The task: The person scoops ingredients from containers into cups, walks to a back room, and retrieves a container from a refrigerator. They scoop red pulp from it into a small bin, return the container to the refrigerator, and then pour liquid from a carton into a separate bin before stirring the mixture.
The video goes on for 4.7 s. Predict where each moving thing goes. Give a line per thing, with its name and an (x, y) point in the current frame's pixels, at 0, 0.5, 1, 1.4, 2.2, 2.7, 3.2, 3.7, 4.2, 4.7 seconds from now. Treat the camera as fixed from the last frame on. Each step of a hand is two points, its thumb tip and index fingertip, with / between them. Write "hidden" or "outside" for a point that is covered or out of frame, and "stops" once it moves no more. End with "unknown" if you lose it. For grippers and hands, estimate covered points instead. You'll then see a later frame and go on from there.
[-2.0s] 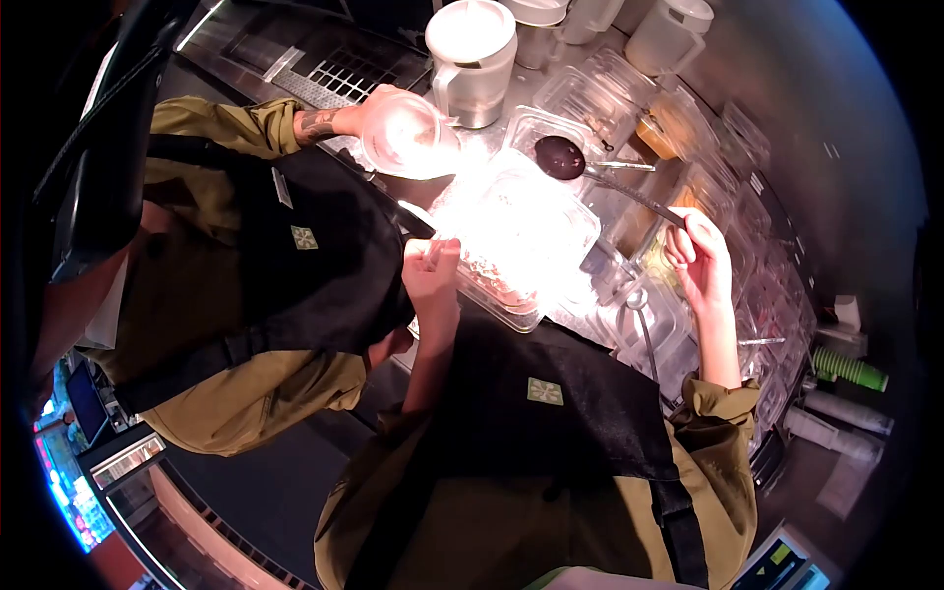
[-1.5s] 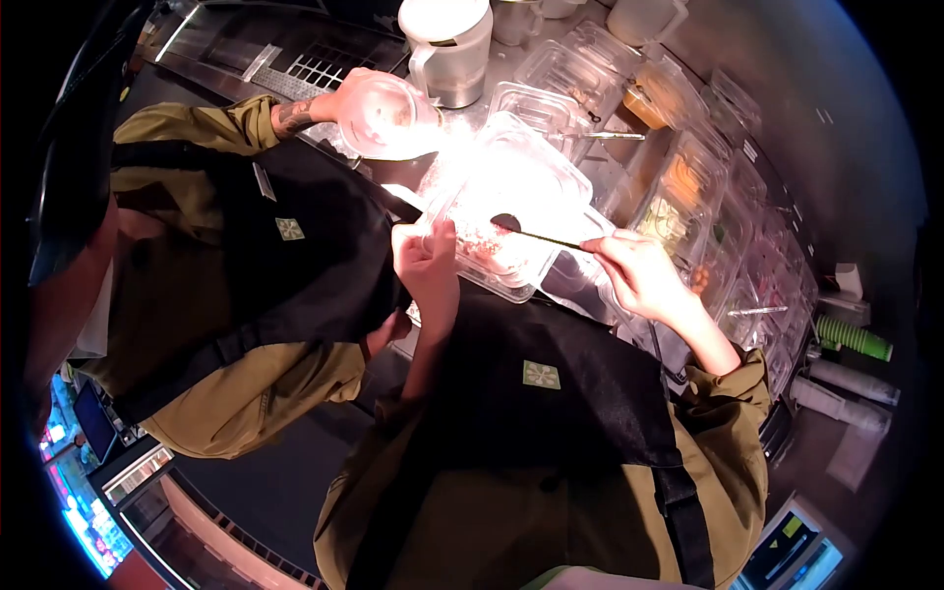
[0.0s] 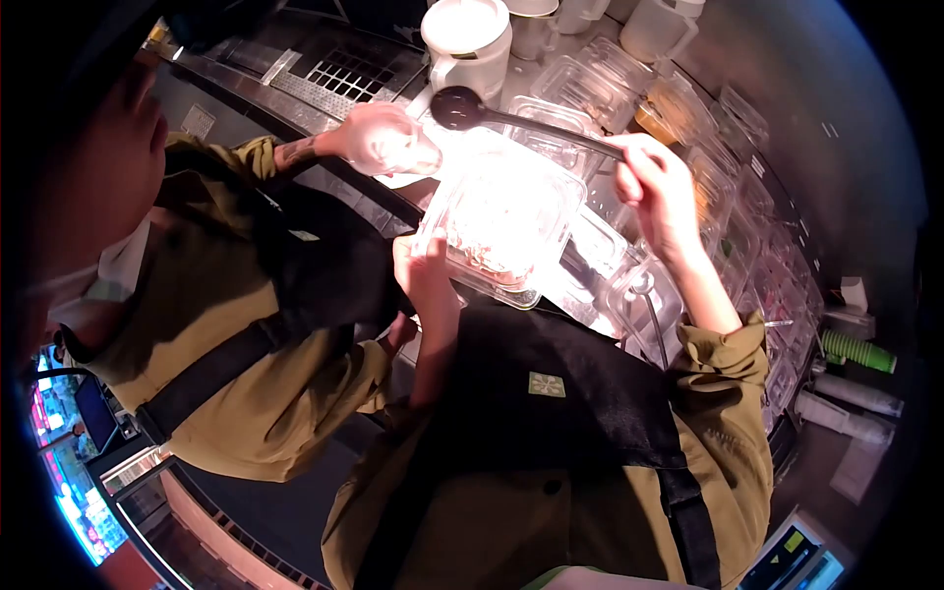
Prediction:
small clear bin with red pulp residue: (501, 218) (552, 222) (579, 227) (592, 239) (576, 241) (574, 239) (574, 232) (582, 231) (553, 229) (508, 244)
black long-handled scoop: (524, 124) (565, 259) (588, 271) (572, 264) (602, 247) (621, 276) (604, 295) (584, 275) (597, 219) (559, 242)
left hand: (438, 234)/(433, 244) (463, 236)/(455, 238) (485, 226)/(472, 223) (497, 223)/(482, 226) (490, 226)/(473, 230) (491, 232)/(477, 240) (489, 231)/(470, 246) (482, 224)/(470, 235) (457, 235)/(444, 254) (427, 254)/(413, 271)
right hand: (627, 150)/(605, 145) (630, 285)/(614, 265) (646, 294)/(630, 275) (630, 316)/(607, 290) (639, 285)/(628, 267) (658, 296)/(651, 283) (641, 317)/(634, 305) (641, 306)/(624, 284) (652, 277)/(640, 254) (624, 287)/(608, 271)

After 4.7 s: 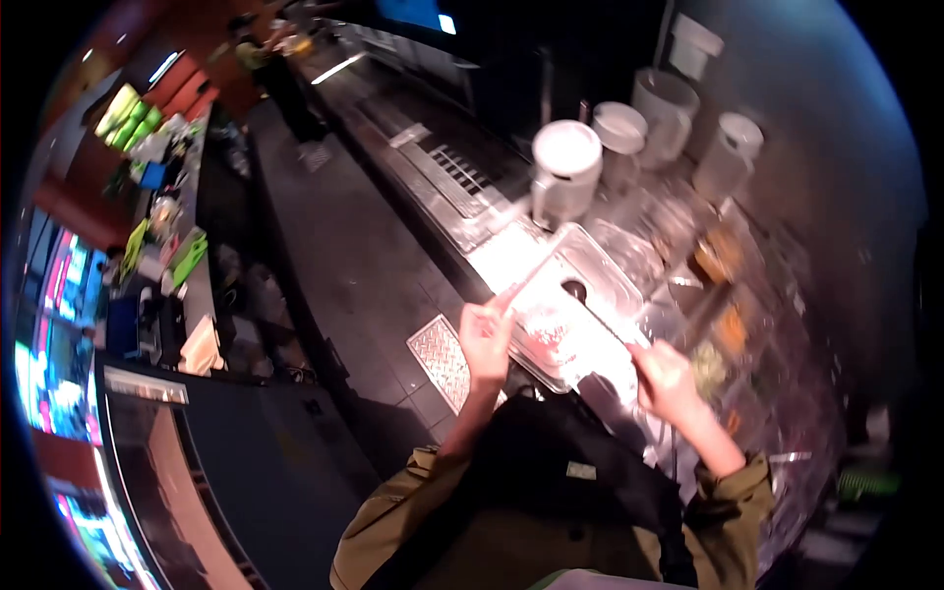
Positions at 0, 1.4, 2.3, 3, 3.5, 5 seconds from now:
small clear bin with red pulp residue: (568, 310) (671, 338) (695, 285) stops
black long-handled scoop: (602, 319) (694, 350) (703, 298) (702, 288) stops
clear square bin lid: hidden (733, 248) (733, 248) (733, 248) (742, 248) (722, 294)
metal tongs: (678, 282) (678, 282) (692, 307) (691, 310) (690, 312) (679, 305)
left hand: (509, 311)/(495, 320) (667, 290)/(665, 283) (689, 306)/(690, 301) (688, 307)/(688, 304) (689, 307)/(688, 304) (780, 495)/(787, 498)
right hand: (644, 366)/(633, 349) (728, 343)/(727, 349) (721, 295)/(721, 302) (735, 258)/(741, 250) (749, 253)/(749, 247) (716, 462)/(716, 457)

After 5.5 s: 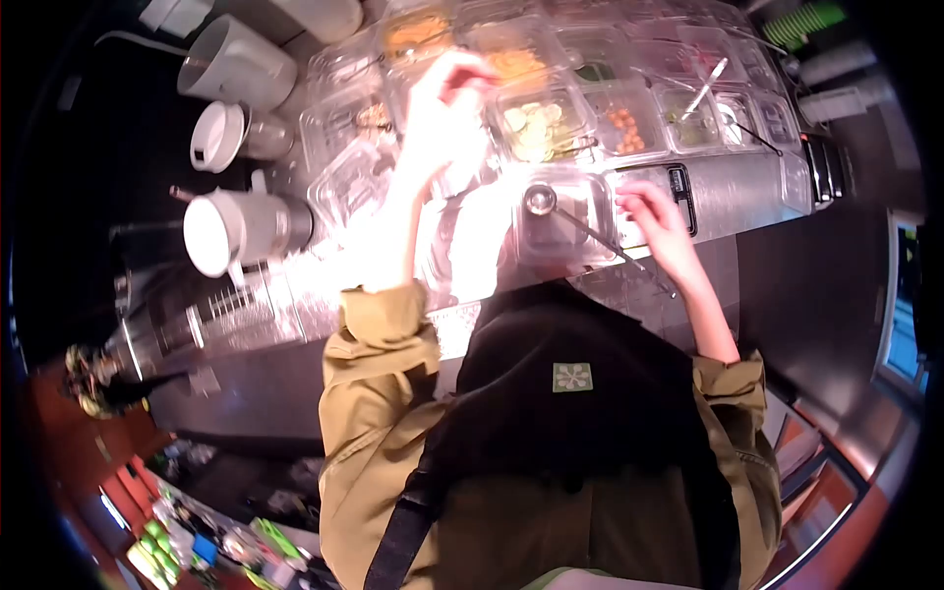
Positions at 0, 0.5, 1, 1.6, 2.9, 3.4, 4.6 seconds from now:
small clear bin with red pulp residue: (440, 106) (441, 92) (426, 81) (717, 144) (287, 373) (210, 432) (147, 445)
black long-handled scoop: (438, 84) (440, 80) (430, 73) (725, 129) (272, 387) (204, 443) (145, 451)
clear square bin lid: (438, 97) (427, 75) (411, 58) (713, 123) (258, 434) (192, 461) (138, 457)
empty clear square bin: (563, 218) (563, 218) (563, 218) (565, 217) (316, 495) (252, 508) (160, 480)
metal ladle: (593, 236) hidden hidden (597, 236) (320, 478) (245, 491) (158, 471)
left hand: (489, 84)/(492, 72) (425, 119)/(430, 106) (358, 148)/(355, 138) (519, 239)/(506, 206) (328, 526)/(319, 520) (252, 526)/(254, 526) (158, 488)/(161, 489)
right hand: (629, 202)/(618, 194) (456, 99)/(456, 102) (458, 84)/(453, 85) (752, 189)/(755, 201) (277, 423)/(281, 422) (194, 450)/(195, 449) (137, 450)/(138, 450)

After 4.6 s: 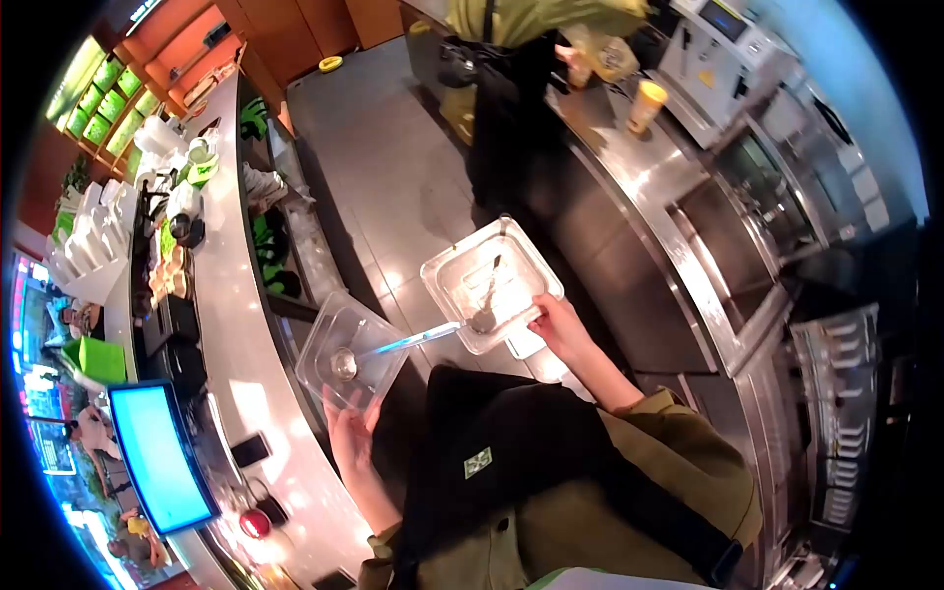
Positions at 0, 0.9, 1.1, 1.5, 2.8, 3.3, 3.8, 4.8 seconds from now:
small clear bin with red pulp residue: (493, 288) (348, 26) (348, 5) outside outside outside outside outside
black long-handled scoop: (488, 295) (346, 28) (346, 7) outside outside outside outside outside
clear square bin lid: (491, 283) (349, 25) (349, 4) outside outside outside outside outside
empty clear square bin: (352, 353) (283, 44) (290, 26) outside outside outside outside outside
metal ladle: (395, 345) (300, 47) (306, 28) outside outside outside outside outside
left hand: (351, 408)/(327, 384) (272, 58)/(269, 58) (282, 35)/(277, 37) outside outside outside outside outside
right hand: (537, 297)/(536, 300) (360, 24)/(360, 26) (358, 3)/(358, 4) outside outside outside outside outside

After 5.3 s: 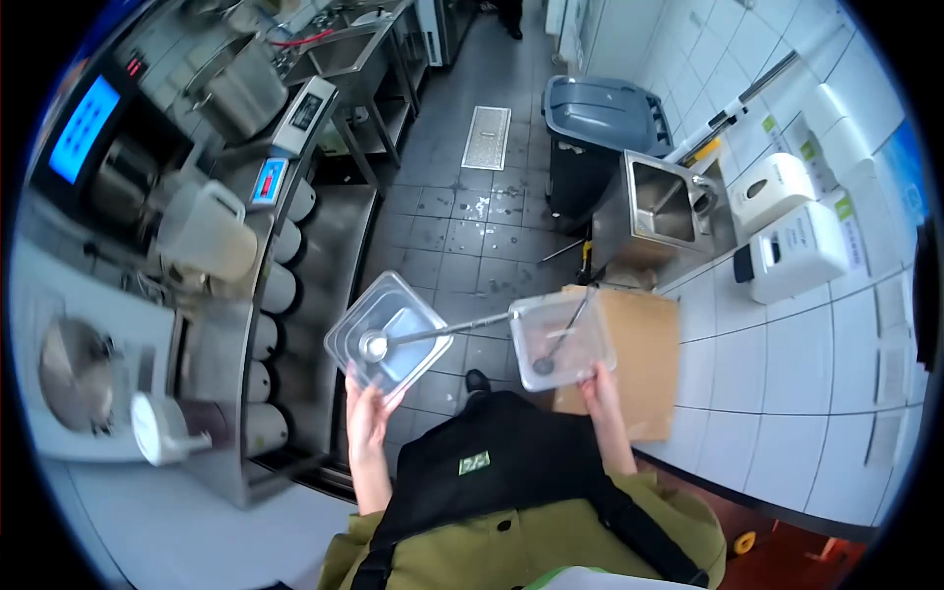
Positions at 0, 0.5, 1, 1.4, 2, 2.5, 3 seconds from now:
small clear bin with red pulp residue: (561, 341) (512, 114) (532, 44) (544, 2) outside outside outside
black long-handled scoop: (563, 333) (499, 116) (525, 46) (542, 2) outside outside outside
clear square bin lid: (562, 338) (513, 113) (533, 43) (544, 1) outside outside outside
empty clear square bin: (388, 335) (390, 100) (460, 5) outside outside outside outside
metal ladle: (435, 332) (419, 107) (478, 10) outside outside outside outside
left hand: (377, 391)/(355, 362) (372, 120)/(364, 111) (445, 9)/(441, 9) outside outside outside outside
right hand: (592, 361)/(591, 358) (533, 125)/(532, 128) (544, 48)/(543, 50) (552, 4)/(552, 5) outside outside outside

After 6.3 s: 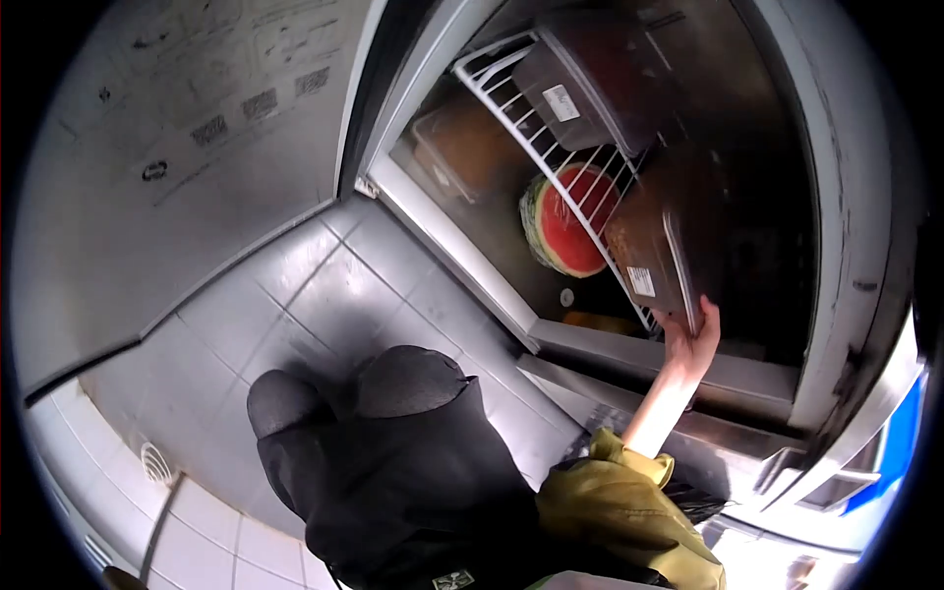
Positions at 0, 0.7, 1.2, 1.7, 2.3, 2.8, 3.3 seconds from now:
steel refrigerator door: (184, 162) (137, 117) (138, 112) (143, 170) (180, 277) (381, 279) hidden
large lidded container of red pulp: (597, 81) (597, 81) (609, 73) (615, 121) outside hidden (873, 446)
large lidded container with brown contents: (667, 243) (723, 254) (723, 254) (723, 254) hidden hidden hidden
right hand: (701, 292)/(694, 277) (635, 133)/(589, 128) (633, 81)/(610, 69) (635, 162)/(609, 157) outside unknown

